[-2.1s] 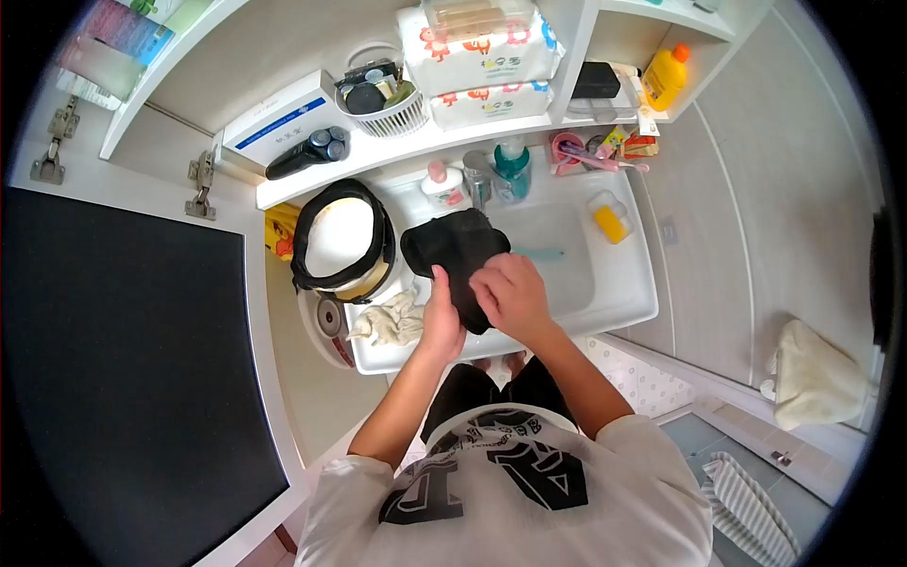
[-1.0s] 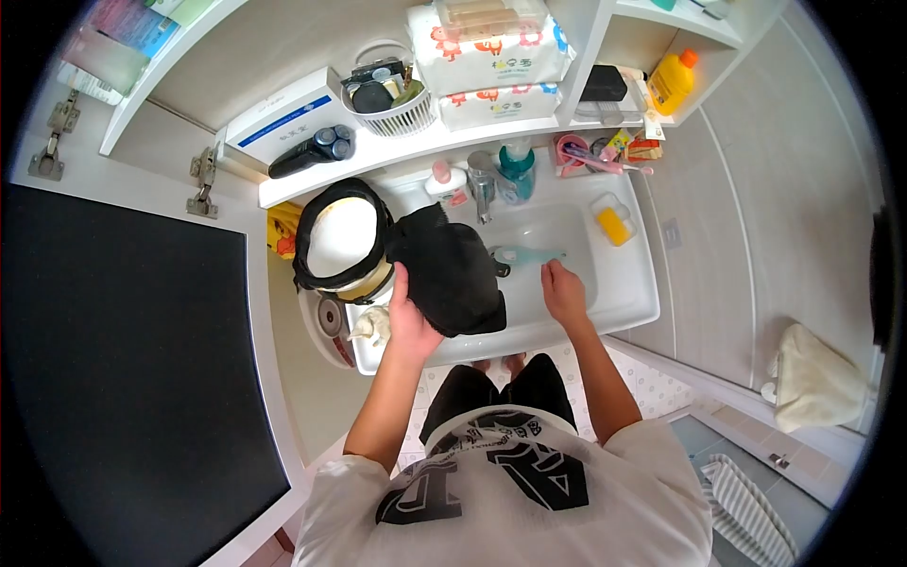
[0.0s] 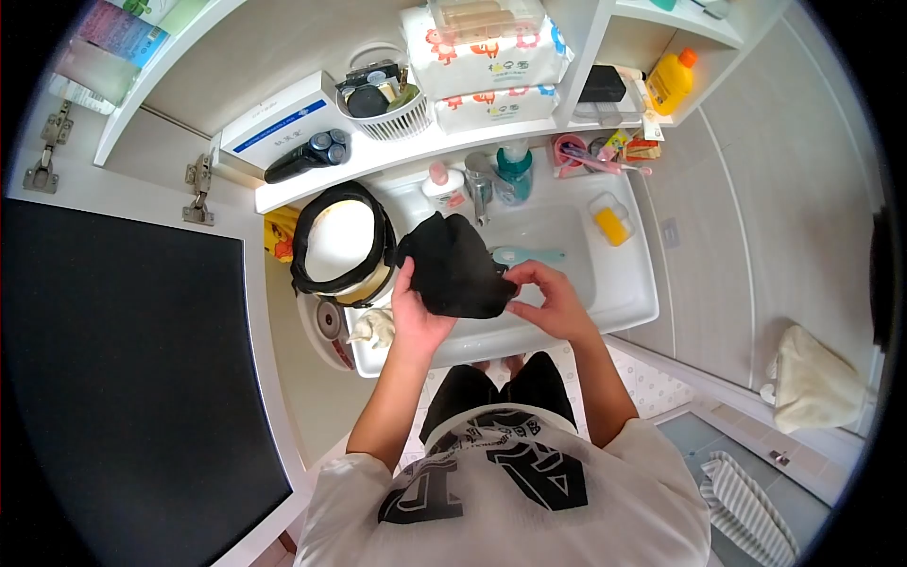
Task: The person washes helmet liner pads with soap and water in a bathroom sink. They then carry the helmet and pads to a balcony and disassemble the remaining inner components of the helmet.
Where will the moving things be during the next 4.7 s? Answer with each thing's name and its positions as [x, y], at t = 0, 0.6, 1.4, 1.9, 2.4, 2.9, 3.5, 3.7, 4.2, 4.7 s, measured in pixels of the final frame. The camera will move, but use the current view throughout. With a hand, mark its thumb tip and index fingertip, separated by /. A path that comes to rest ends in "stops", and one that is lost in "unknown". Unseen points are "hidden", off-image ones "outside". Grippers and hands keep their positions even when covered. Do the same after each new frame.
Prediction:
black helmet liner pad: [455, 266] [458, 261] [484, 265] [456, 275] [451, 280] [473, 251] [466, 275] [474, 274] [476, 271] [485, 253]
left hand: [411, 257]/[444, 241] [431, 261]/[447, 253] [428, 272]/[423, 250] [438, 273]/[445, 251] [421, 275]/[427, 256] [471, 295]/[467, 251] [448, 293]/[437, 257] [455, 294]/[442, 263] [440, 272]/[461, 260] [454, 251]/[475, 231]
right hand: [512, 304]/[508, 273] [528, 283]/[530, 265] [554, 269]/[551, 246] [508, 292]/[505, 282] [482, 331]/[479, 312] [484, 290]/[491, 258] [497, 292]/[502, 282] [472, 318]/[473, 304] [499, 206]/[499, 174] [503, 189]/[486, 167]

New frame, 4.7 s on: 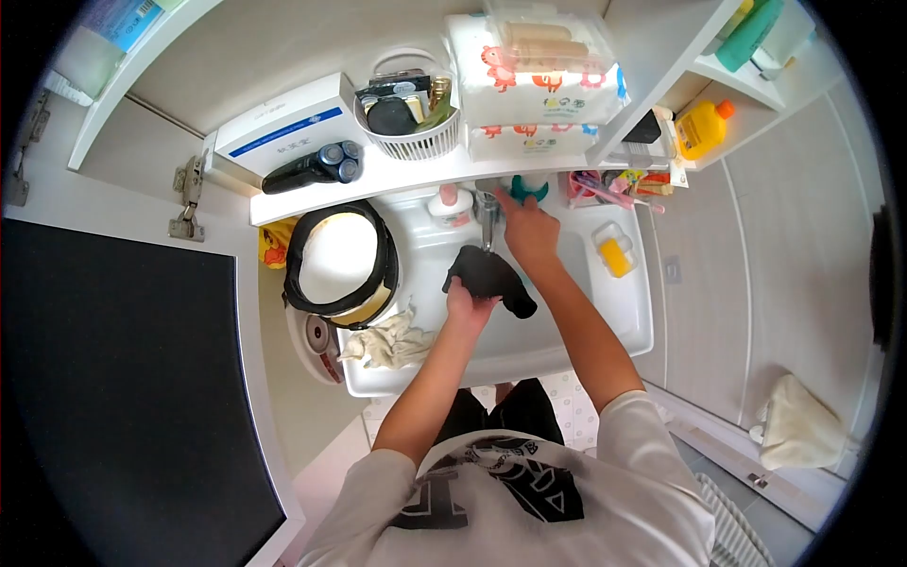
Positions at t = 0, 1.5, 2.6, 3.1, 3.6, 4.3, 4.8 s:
black helmet liner pad: [489, 278] [490, 278] [482, 291] [481, 299] [482, 289] [487, 281] [479, 322]
left hand: [457, 274]/[479, 255] [483, 273]/[477, 273] [465, 271]/[483, 289] [466, 275]/[478, 300] [488, 293]/[491, 296] [486, 268]/[490, 283] [487, 304]/[489, 315]
right hand: [516, 216]/[500, 191] [494, 273]/[488, 271] [471, 270]/[478, 258] [487, 255]/[484, 263] [505, 250]/[490, 255] [518, 253]/[512, 231] [503, 313]/[491, 295]

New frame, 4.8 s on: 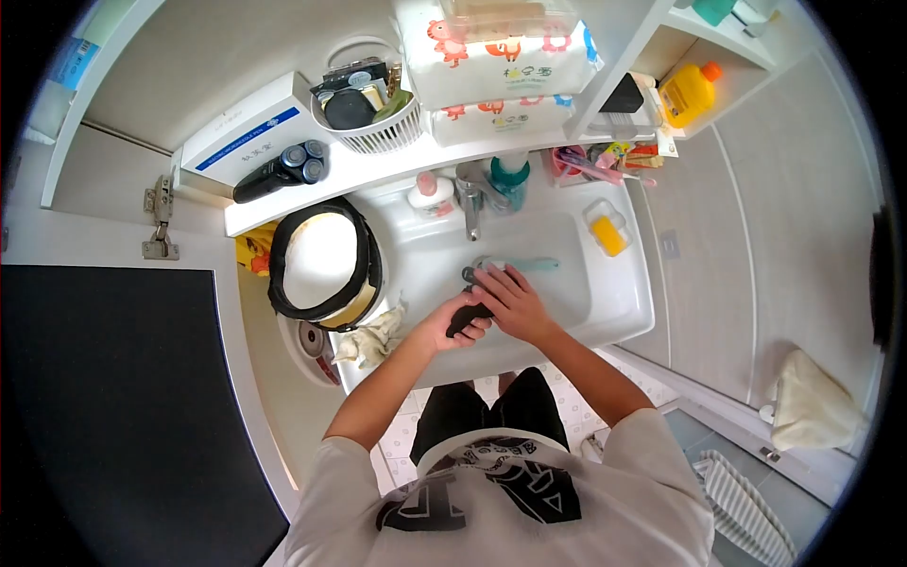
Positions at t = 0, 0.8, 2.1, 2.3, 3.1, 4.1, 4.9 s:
black helmet liner pad: [468, 315] [482, 316] [508, 354] [497, 347] [491, 319] [503, 343] [487, 318]
left hand: [474, 295]/[477, 306] [473, 327]/[484, 272] [505, 338]/[515, 370] [499, 312]/[504, 359] [490, 298]/[475, 305] [488, 316]/[514, 346] [480, 299]/[471, 308]
right hand: [492, 303]/[477, 286] [479, 323]/[486, 321] [504, 320]/[499, 310] [507, 320]/[500, 307] [470, 335]/[488, 335] [509, 333]/[504, 330] [476, 321]/[480, 315]

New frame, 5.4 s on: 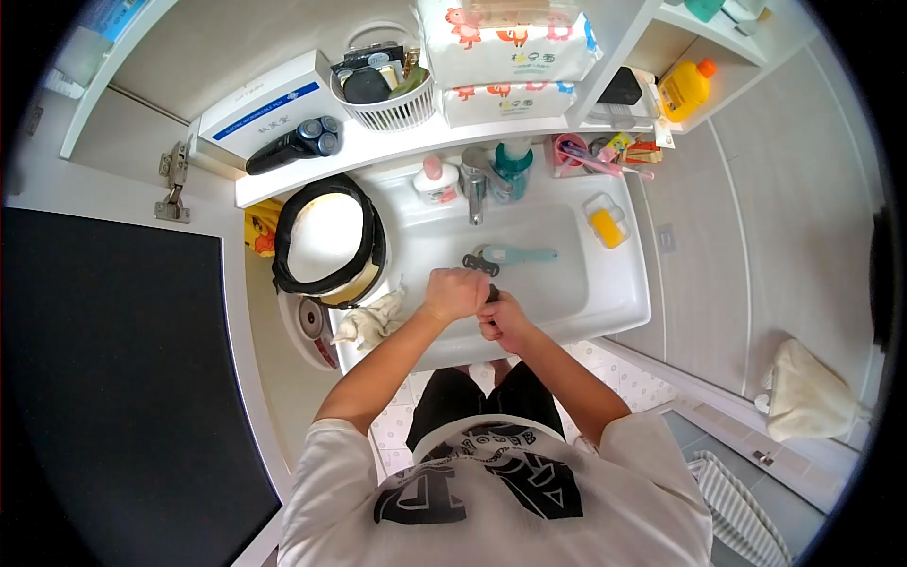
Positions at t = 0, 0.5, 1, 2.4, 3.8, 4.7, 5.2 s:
black helmet liner pad: [492, 293] [491, 294] [479, 294] [336, 244] stops
cream printed cloth: [368, 323] [368, 323] [368, 323] [368, 323] [455, 299] [487, 292] [483, 256]
small black clip: [480, 264] [480, 264] [480, 264] [454, 245] [341, 236] stops
left hand: [482, 277]/[476, 284] [484, 278]/[475, 287] [493, 302]/[488, 284] [320, 298]/[295, 273] [413, 303]/[423, 292] [472, 304]/[485, 285] [470, 273]/[482, 245]
right hand: [479, 310]/[487, 307] [478, 312]/[488, 310] [490, 298]/[490, 271] [444, 277]/[444, 255] [485, 299]/[476, 297] [511, 275]/[512, 247] [510, 200]/[494, 169]

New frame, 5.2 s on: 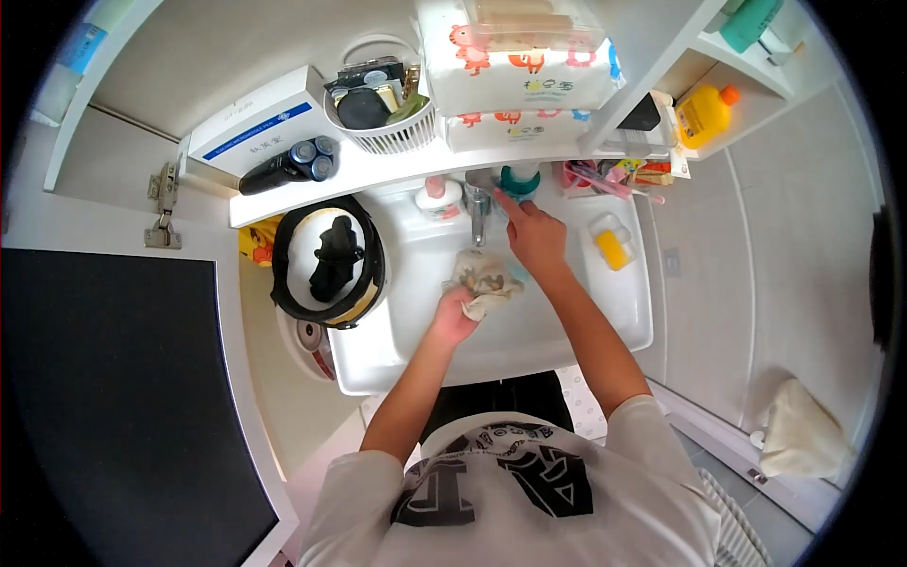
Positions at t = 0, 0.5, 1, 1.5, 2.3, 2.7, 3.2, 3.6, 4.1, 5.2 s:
cream printed cloth: [485, 281] [486, 279] [487, 278] [488, 269] [468, 260] [459, 269] [475, 273] [485, 263] [473, 271] [481, 272]
left hand: [470, 297]/[484, 267] [469, 289]/[482, 267] [473, 287]/[482, 264] [459, 250]/[490, 246] [483, 298]/[478, 276] [438, 268]/[452, 269] [457, 260]/[476, 258] [489, 274]/[485, 274] [461, 254]/[475, 247] [459, 250]/[479, 250]
right hand: [515, 224]/[499, 191] [508, 215]/[497, 189] [508, 213]/[497, 187] [513, 267]/[523, 248] [475, 258]/[465, 254] [473, 271]/[466, 261] [484, 269]/[485, 263] [493, 251]/[475, 252] [478, 258]/[474, 265] [505, 252]/[508, 216]

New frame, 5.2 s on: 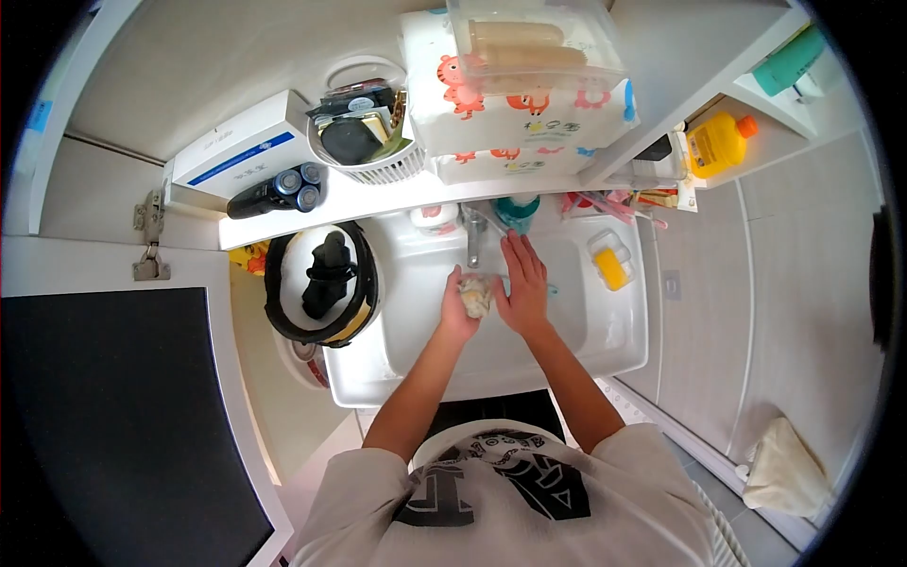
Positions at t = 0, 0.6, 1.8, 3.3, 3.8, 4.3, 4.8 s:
cream printed cloth: [475, 295] hidden [487, 304] [522, 308] [522, 314] [517, 327] [497, 316]
left hand: [454, 269]/[474, 269] [456, 281]/[494, 278] [498, 316]/[483, 287] [496, 290]/[505, 290] [497, 297]/[499, 290] [500, 298]/[504, 295] [486, 296]/[482, 280]
right hand: [499, 277]/[505, 241] [466, 327]/[461, 307] [502, 292]/[495, 281] [556, 322]/[558, 304] [548, 318]/[552, 305] [537, 328]/[533, 315] [546, 317]/[537, 307]

